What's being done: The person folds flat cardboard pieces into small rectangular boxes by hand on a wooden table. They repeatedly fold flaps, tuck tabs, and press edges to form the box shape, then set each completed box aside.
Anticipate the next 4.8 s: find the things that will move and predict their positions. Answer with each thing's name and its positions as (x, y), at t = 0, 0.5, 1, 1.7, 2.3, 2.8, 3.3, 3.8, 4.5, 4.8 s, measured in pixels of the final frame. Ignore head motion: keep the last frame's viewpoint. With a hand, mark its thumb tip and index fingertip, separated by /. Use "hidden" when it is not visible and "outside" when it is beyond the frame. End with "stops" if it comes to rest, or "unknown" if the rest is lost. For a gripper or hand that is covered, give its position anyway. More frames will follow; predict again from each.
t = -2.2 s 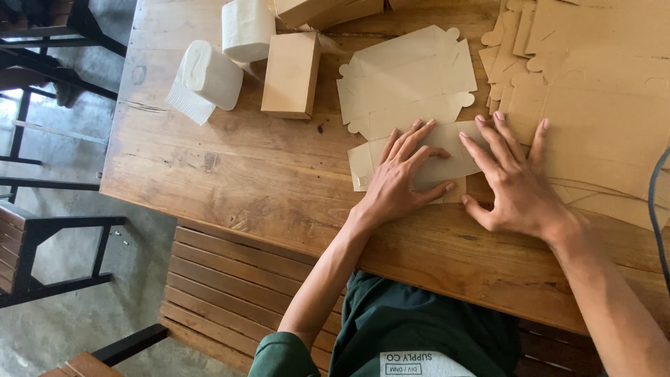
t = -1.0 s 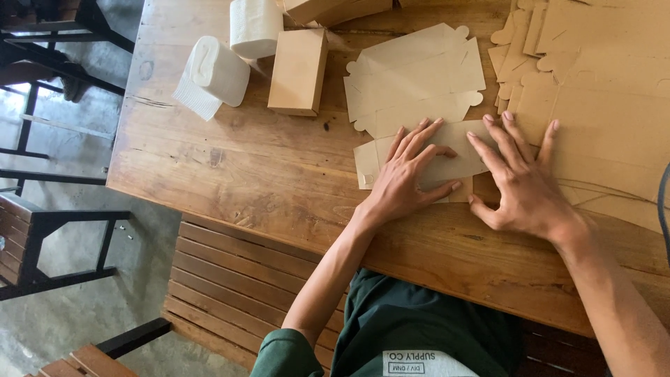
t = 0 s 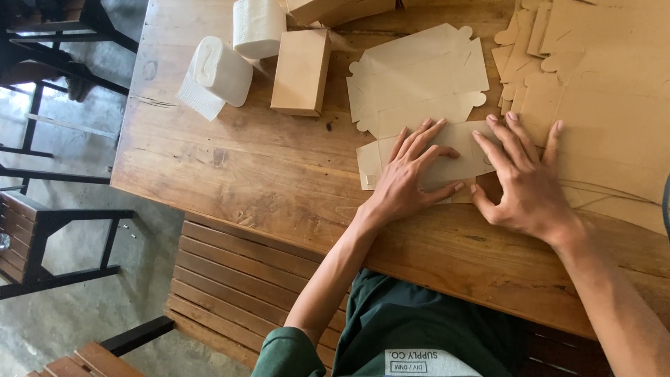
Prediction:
left hand: (461, 186)/(455, 157) (460, 185)/(455, 158) (444, 172)/(445, 157) (390, 211)/(376, 196) (395, 223)/(377, 199) (399, 215)/(379, 207) (398, 214)/(372, 186) (396, 194)/(388, 164) (401, 202)/(398, 154) (396, 189)/(399, 154)
right hand: (473, 191)/(476, 135) (471, 186)/(475, 137) (471, 187)/(469, 141) (451, 180)/(418, 145) (407, 165)/(413, 146) (409, 173)/(409, 148) (408, 175)/(409, 150) (402, 191)/(404, 142) (406, 198)/(404, 141) (405, 196)/(404, 141)

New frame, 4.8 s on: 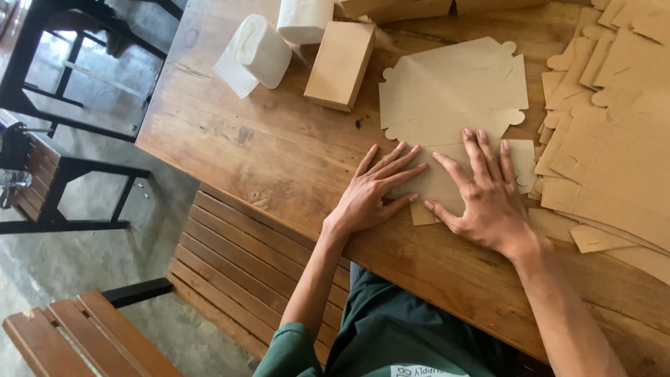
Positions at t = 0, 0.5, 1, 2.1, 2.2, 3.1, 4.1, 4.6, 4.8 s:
left hand: (418, 198)/(427, 164) (422, 223)/(427, 163) (417, 200)/(425, 164) (419, 201)/(426, 164) (419, 200)/(426, 164) (420, 202)/(427, 166) (414, 215)/(428, 194) (419, 203)/(405, 192) (425, 197)/(407, 185)
right hand: (426, 207)/(435, 151) (429, 211)/(435, 150) (430, 220)/(434, 152) (439, 216)/(436, 153) (439, 216)/(436, 152) (439, 215)/(436, 153) (519, 212)/(505, 206) (516, 201)/(532, 205) (507, 189)/(527, 198)

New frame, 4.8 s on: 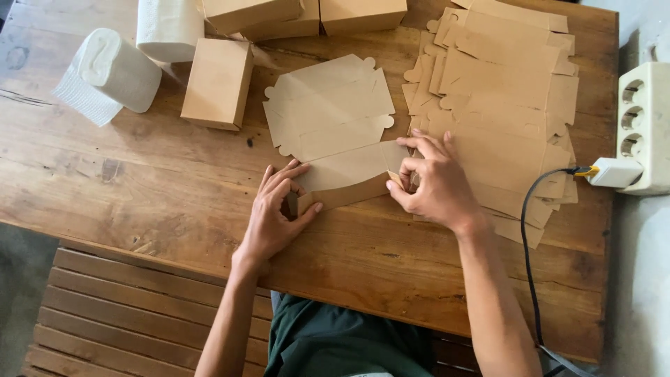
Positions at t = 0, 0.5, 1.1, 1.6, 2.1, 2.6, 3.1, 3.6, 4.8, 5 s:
left hand: (323, 208)/(304, 199) (360, 217)/(345, 195) (401, 234)/(382, 188) stops
right hand: (391, 187)/(408, 192) (375, 205)/(390, 190) (388, 189)/(403, 134) (382, 178)/(403, 130) (379, 172)/(401, 124) (388, 192)/(395, 137) (380, 165)/(396, 137) (380, 170)/(393, 134) stops

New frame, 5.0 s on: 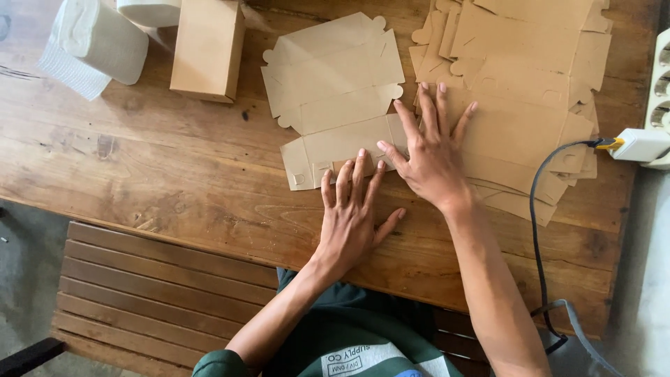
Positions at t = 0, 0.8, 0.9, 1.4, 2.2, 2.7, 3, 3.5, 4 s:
left hand: (405, 212)/(382, 163) (404, 212)/(380, 164) (403, 212)/(374, 164) (341, 203)/(339, 167) (326, 188)/(317, 130) (321, 178)/(316, 127) (318, 160)/(315, 118) (323, 180)/(317, 121) (319, 161)/(317, 120)
right hand: (379, 142)/(396, 105) (386, 149)/(386, 114) (384, 143)/(375, 114) (370, 178)/(335, 173) (371, 175)/(326, 170) stops

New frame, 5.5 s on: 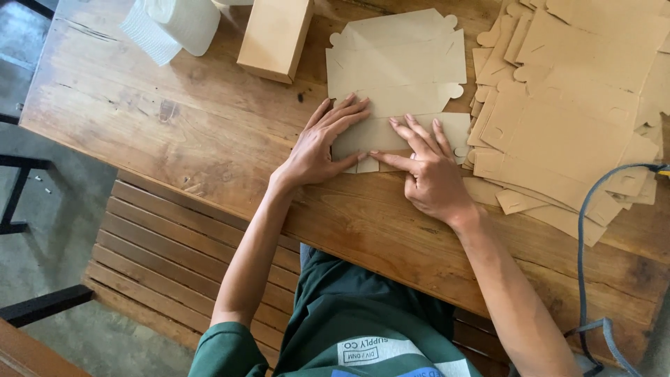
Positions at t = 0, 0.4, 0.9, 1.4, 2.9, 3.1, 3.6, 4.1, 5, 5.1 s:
flat die-cut cardboard box blank: (398, 97) (398, 97) (397, 98) (401, 98) (401, 101) (402, 100) (403, 104) (393, 117) stops
left hand: (367, 157)/(372, 112) (369, 174)/(373, 113) (366, 150)/(371, 112) (370, 164)/(373, 111) (378, 166)/(361, 140) (377, 175)/(358, 148) (350, 188)/(358, 185) (337, 207)/(351, 193) (455, 182)/(442, 165) (450, 178)/(442, 169)
right hand: (415, 171)/(372, 155) (416, 169)/(371, 155) (414, 168)/(373, 156) (408, 235)/(388, 246) (443, 144)/(453, 143) (424, 171)/(447, 151) (482, 175)/(452, 183) (457, 156)/(455, 127) (483, 143)/(466, 134) (484, 142)/(466, 133)

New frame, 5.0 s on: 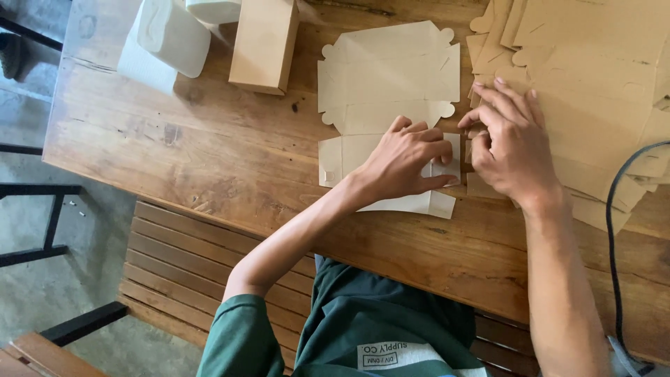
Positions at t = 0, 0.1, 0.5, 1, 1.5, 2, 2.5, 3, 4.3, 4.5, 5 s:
left hand: (455, 180)/(441, 163) (451, 175)/(442, 167) (442, 182)/(446, 169) (440, 168)/(437, 167) (424, 150)/(420, 138) (415, 166)/(411, 103) (413, 173)/(416, 102) (414, 178)/(417, 102) (416, 164)/(418, 100) stops
right hand: (482, 136)/(463, 128) (482, 135)/(463, 128) (484, 134)/(464, 129) (481, 133)/(465, 127) (451, 146)/(447, 137) (424, 162)/(425, 129) (421, 192)/(446, 91) (419, 162)/(454, 89) (422, 181)/(450, 91) (421, 164)/(451, 89) (428, 132)/(456, 93)

